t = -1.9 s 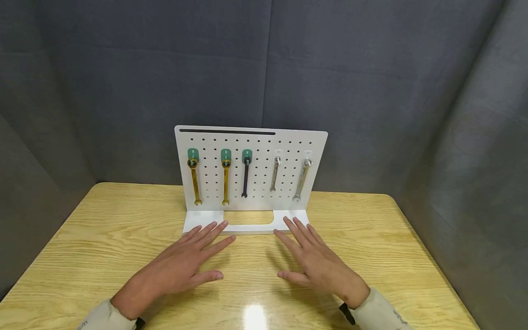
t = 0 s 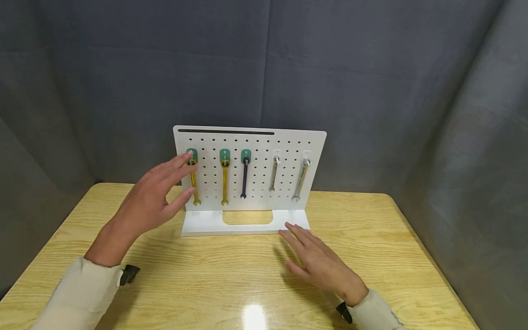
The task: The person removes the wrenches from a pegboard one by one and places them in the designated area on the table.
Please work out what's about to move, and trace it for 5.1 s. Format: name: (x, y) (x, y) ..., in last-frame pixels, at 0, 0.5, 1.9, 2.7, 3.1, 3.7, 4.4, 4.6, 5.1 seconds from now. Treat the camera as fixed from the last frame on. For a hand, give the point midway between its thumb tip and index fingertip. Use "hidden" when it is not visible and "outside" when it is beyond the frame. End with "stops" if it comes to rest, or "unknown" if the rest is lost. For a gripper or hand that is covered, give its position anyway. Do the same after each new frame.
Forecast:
large silver wrench: (301, 181) (301, 181) (301, 181) (301, 181) (301, 181) (298, 179) (297, 188) (298, 189) (299, 193)
left hand: (200, 180) (194, 160) (188, 129) stops
right hand: (283, 242) (283, 242) (288, 241) (293, 221) (301, 194) (296, 190) (292, 196) (289, 198) (289, 206)

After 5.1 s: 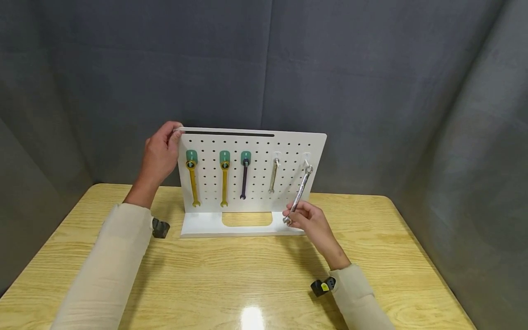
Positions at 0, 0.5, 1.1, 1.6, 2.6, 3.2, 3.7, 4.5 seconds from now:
large silver wrench: (299, 195) (301, 197) (306, 195) (311, 195) (326, 216) (320, 230) (321, 229) (317, 231)
right hand: (288, 208) (292, 210) (296, 207) (303, 207) (322, 222) (322, 234) (326, 232) (329, 231)

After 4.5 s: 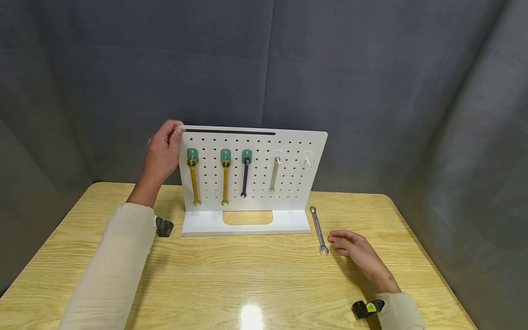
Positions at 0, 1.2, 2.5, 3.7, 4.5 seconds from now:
right hand: (330, 230) (294, 199) (269, 194) (268, 201) (270, 190)

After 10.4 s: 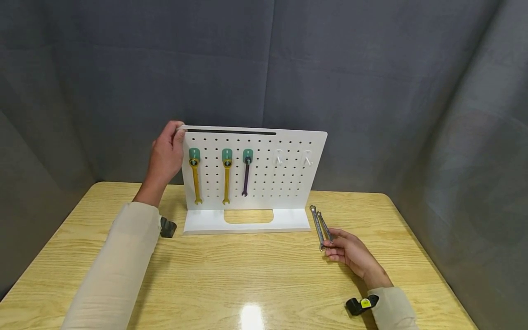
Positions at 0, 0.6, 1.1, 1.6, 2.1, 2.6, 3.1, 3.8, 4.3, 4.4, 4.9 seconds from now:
right hand: (328, 230) (327, 230) (325, 229) (311, 227) (288, 221) (266, 208) (252, 202) (242, 199) stops

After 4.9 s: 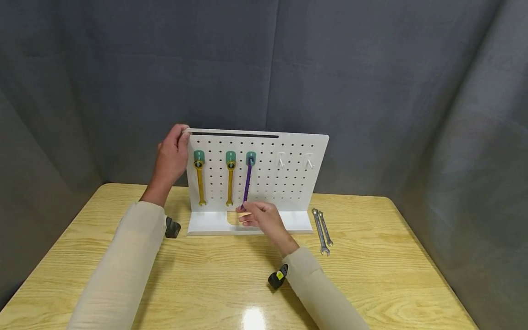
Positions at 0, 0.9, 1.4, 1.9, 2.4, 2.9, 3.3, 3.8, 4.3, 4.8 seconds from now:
purple wrench: (247, 185) (249, 186) (251, 187) (252, 187) (252, 187) (254, 189) (255, 188) (255, 190) (257, 184) (271, 190)
right hand: (244, 204) (248, 204) (250, 206) (251, 206) (253, 206) (255, 209) (254, 209) (257, 208) (258, 205) (271, 210)

